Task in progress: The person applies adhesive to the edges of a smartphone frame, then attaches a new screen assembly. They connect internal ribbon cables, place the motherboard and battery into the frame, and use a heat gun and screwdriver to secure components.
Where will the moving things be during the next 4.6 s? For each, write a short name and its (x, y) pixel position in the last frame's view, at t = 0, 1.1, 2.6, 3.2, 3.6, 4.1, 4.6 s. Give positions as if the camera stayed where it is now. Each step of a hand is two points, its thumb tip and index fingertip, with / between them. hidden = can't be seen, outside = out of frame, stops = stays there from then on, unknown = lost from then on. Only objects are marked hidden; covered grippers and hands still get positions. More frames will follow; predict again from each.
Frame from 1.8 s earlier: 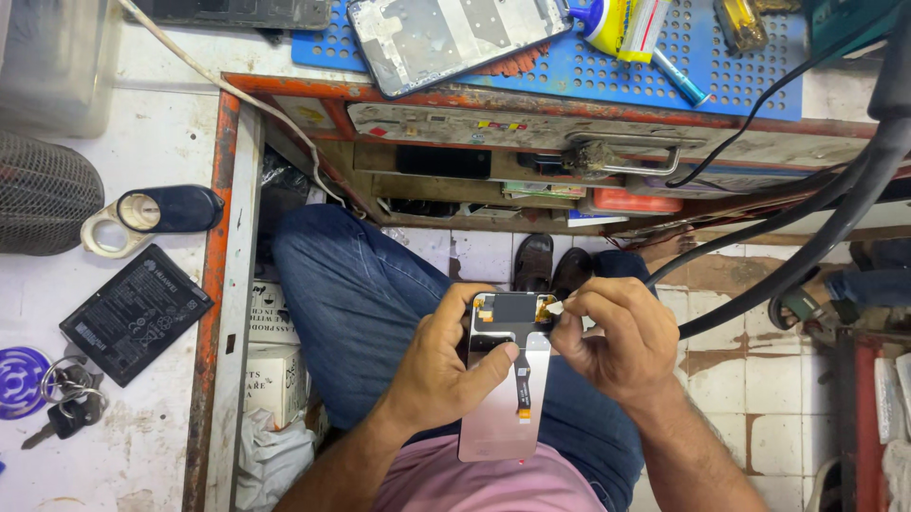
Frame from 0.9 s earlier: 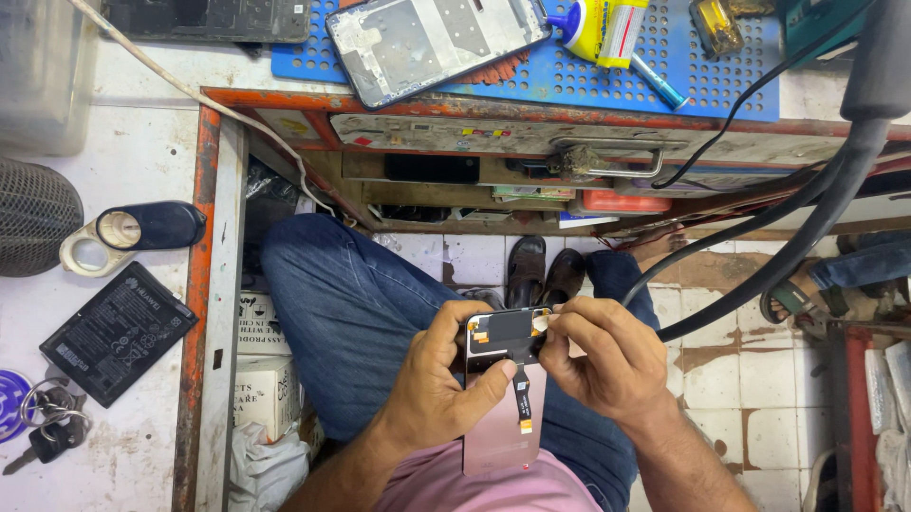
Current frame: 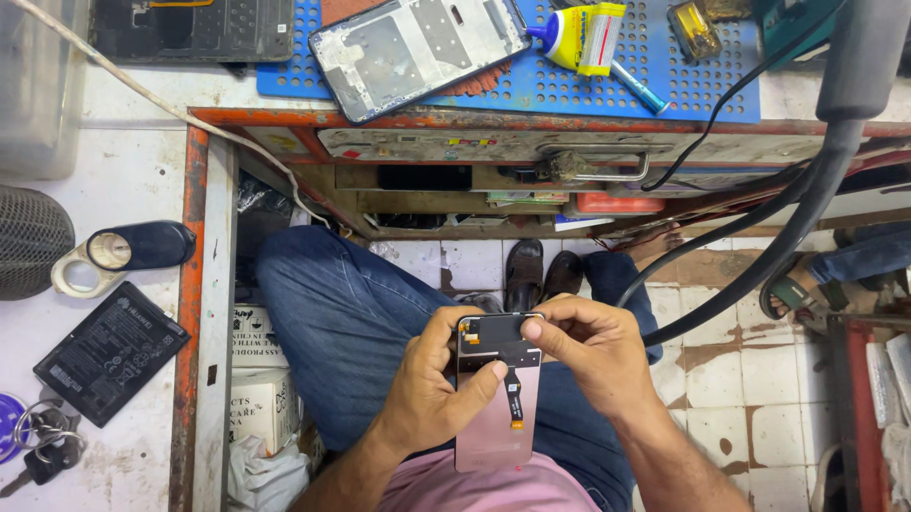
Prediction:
phone screen assembly: (497, 393) (492, 373) (663, 132) (563, 183) (527, 188) (496, 163) (500, 165)
phone frame with motherboard: (420, 48) (420, 48) (392, 45) (431, 146) (458, 161) (473, 175) (473, 176)
left hand: (499, 369)/(488, 324) (498, 359)/(493, 313) (392, 125)/outside (338, 186)/outside (392, 177)/outside (432, 153)/outside (429, 148)/(421, 8)
right hand: (533, 328)/(529, 321) (547, 314)/(541, 304) (654, 228)/(675, 119) (570, 286)/(599, 175) (545, 283)/(567, 179) (511, 251)/(524, 148) (508, 255)/(526, 153)

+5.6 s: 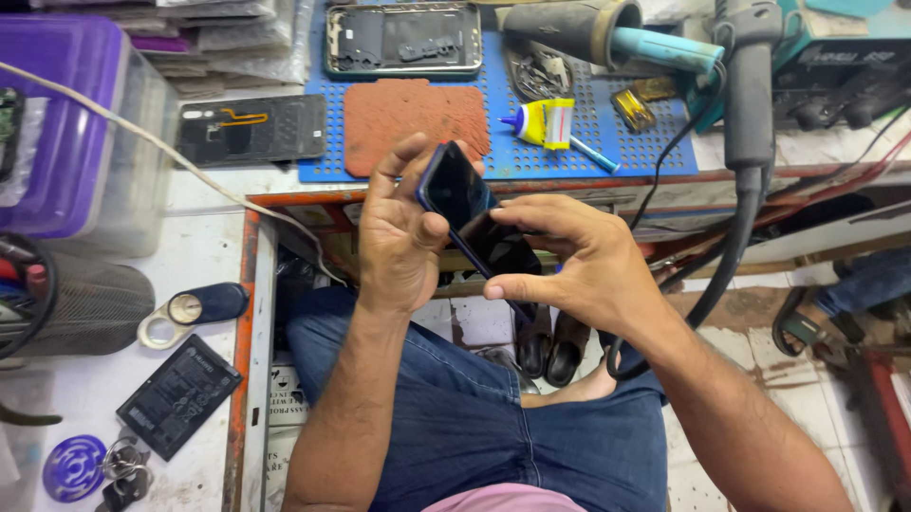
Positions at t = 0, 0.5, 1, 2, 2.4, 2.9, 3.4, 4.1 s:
phone screen assembly: (484, 228) (483, 224) (481, 230) (487, 266) (460, 261) (463, 268) (465, 275) (470, 277)
phone frame with motherboard: (471, 238) (470, 236) (470, 238) (483, 269) (460, 264) (463, 270) (465, 275) (467, 282)
left hand: (434, 223)/(420, 137) (438, 230)/(425, 139) (421, 234)/(428, 145) (428, 242)/(431, 202) (391, 247)/(383, 209) (399, 252)/(388, 215) (407, 261)/(388, 222) (447, 278)/(403, 226)
right hand: (493, 291)/(494, 215) (497, 297)/(497, 220) (487, 322)/(496, 225) (516, 327)/(567, 246) (523, 317)/(536, 284) (524, 314)/(532, 294) (523, 326)/(531, 303) (530, 319)/(528, 305)

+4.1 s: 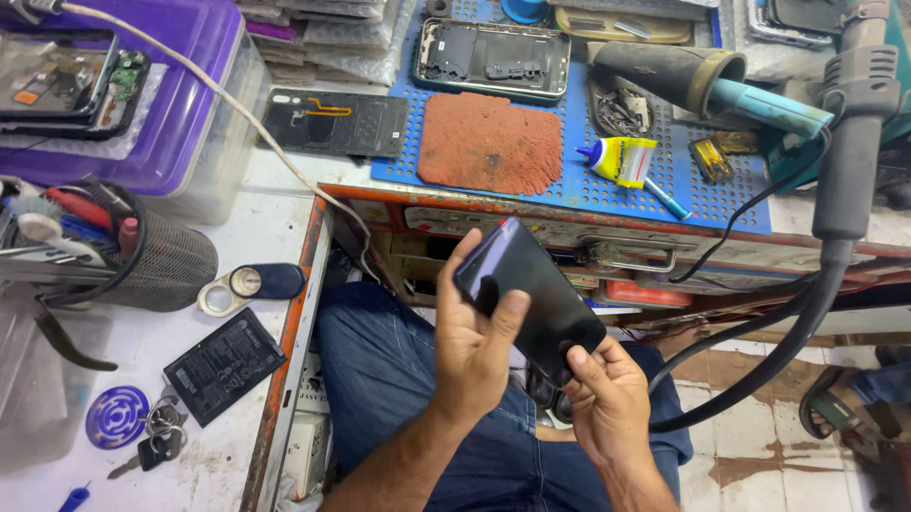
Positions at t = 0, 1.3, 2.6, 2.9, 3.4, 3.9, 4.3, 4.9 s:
phone frame with motherboard: (525, 303) (505, 314) (510, 316) (510, 317) (510, 317) (513, 315) (513, 316) (521, 344)
left hand: (517, 297)/(481, 238) (437, 270)/(466, 221) (460, 287)/(503, 242) (459, 286)/(503, 243) (463, 288)/(504, 245) (477, 291)/(512, 257) (469, 290)/(511, 258) (456, 280)/(511, 259)
right hand: (577, 351)/(576, 336) (560, 389)/(552, 356) (506, 349)/(505, 324) (505, 351)/(502, 325) (505, 352)/(499, 327) (505, 361)/(498, 331) (503, 371)/(498, 332) (577, 359)/(581, 319)

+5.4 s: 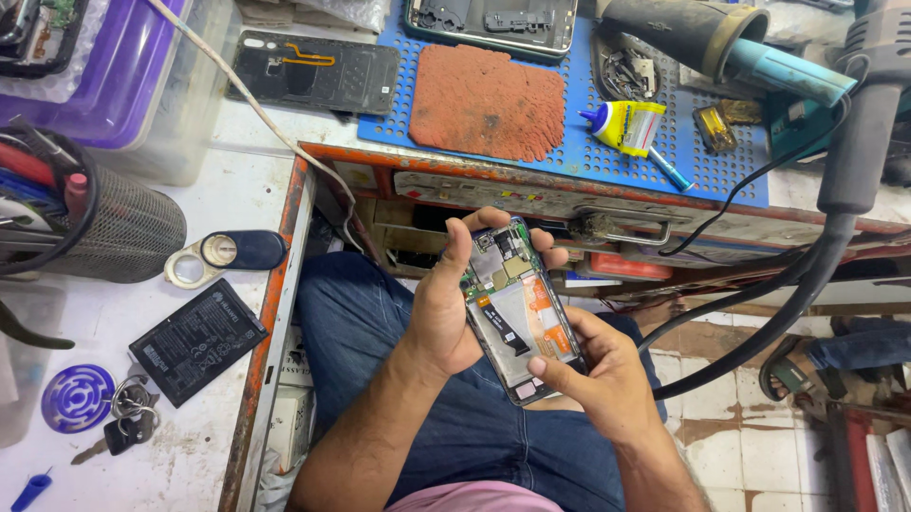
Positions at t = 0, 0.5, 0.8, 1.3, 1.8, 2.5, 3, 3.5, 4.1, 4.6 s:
phone frame with motherboard: (518, 313) (529, 315) (556, 302) (562, 306) (568, 308) (567, 311) (553, 322) (515, 349) (478, 287) (486, 291)
black phone battery: (196, 343) (196, 343) (196, 343) (196, 343) (196, 343) (196, 343) (196, 343) (196, 343) (196, 343) (215, 385)
left hand: (448, 228)/(504, 221) (467, 241)/(520, 208) (547, 329)/(521, 249) (553, 315)/(538, 270) (554, 301)/(544, 271) (547, 297)/(545, 280) (543, 311)/(534, 292) (504, 332)/(499, 310) (454, 301)/(446, 283) (455, 307)/(447, 290)
right hand: (533, 365)/(535, 312) (525, 351)/(528, 321) (549, 335)/(551, 314) (550, 341)/(557, 311) (553, 340)/(558, 311) (550, 344)/(557, 315) (543, 348)/(547, 320) (512, 361)/(510, 353) (298, 418)/(248, 388) (187, 444)/(107, 401)

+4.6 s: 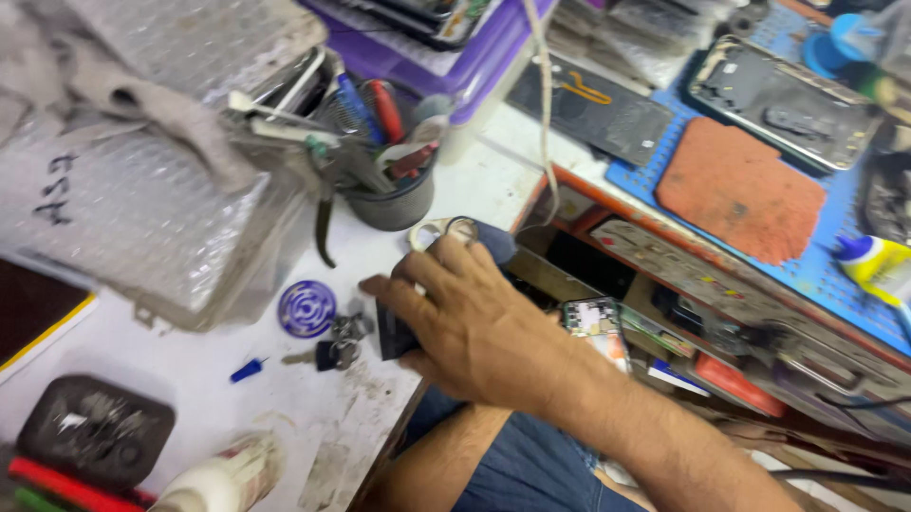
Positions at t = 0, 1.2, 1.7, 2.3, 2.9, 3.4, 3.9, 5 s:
phone frame with motherboard: (599, 341) (597, 362) (605, 357) (613, 361) (711, 325) (765, 244) (765, 181) (753, 179)
black phone battery: (406, 321) (609, 384) (612, 380) (617, 382) (710, 354) (776, 278) (791, 198) (788, 180)
left hand: (565, 343)/(558, 324) (587, 352)/(579, 326) (593, 366)/(584, 326) (603, 364)/(595, 324) (697, 337)/(690, 277) (755, 248)/(734, 195) (764, 195)/(706, 138) (722, 184)/(733, 116)
right hand: (407, 363)/(372, 298) (597, 405)/(639, 364) (594, 395)/(626, 363) (618, 370)/(622, 344) (716, 344)/(730, 305) (780, 262)/(783, 218) (789, 248)/(808, 177) (771, 182)/(754, 151)

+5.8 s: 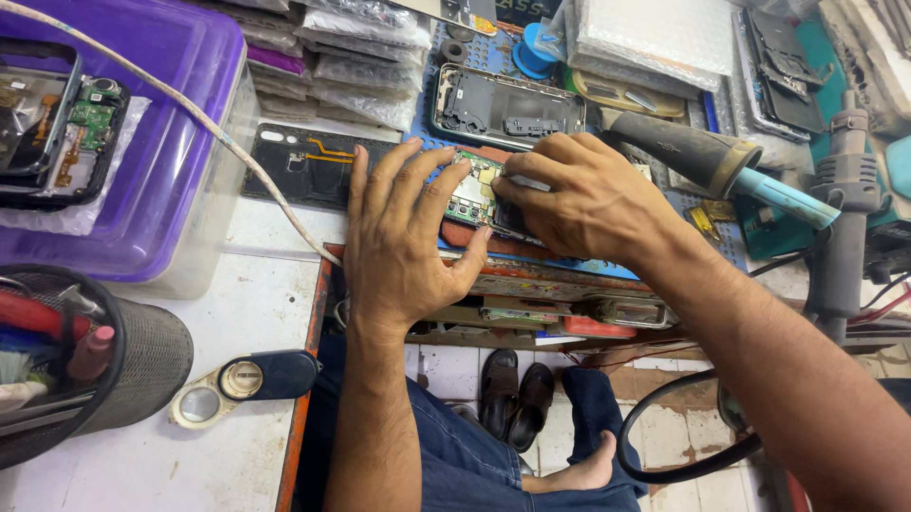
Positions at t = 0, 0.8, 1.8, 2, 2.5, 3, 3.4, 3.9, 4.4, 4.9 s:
blue phone back cover with black inside: hidden (314, 162) (542, 137) (544, 138) (544, 158) (550, 186) (532, 196) (520, 202) stops
left hand: (485, 229)/(466, 165) (450, 302)/(260, 298) (495, 165)/(423, 75) (488, 148)/(443, 76) (476, 151)/(464, 127) (446, 208)/(445, 169) (488, 247)/(477, 222) (480, 253)/(479, 238) (475, 258)/(477, 241) (470, 259)/(469, 238)
right hand: (528, 209)/(501, 186) (361, 206)/(344, 122) (553, 221)/(585, 79) (553, 218)/(584, 83) (567, 209)/(556, 143) (560, 241)/(558, 183) (541, 255)/(545, 194) (540, 258)/(543, 199) stops

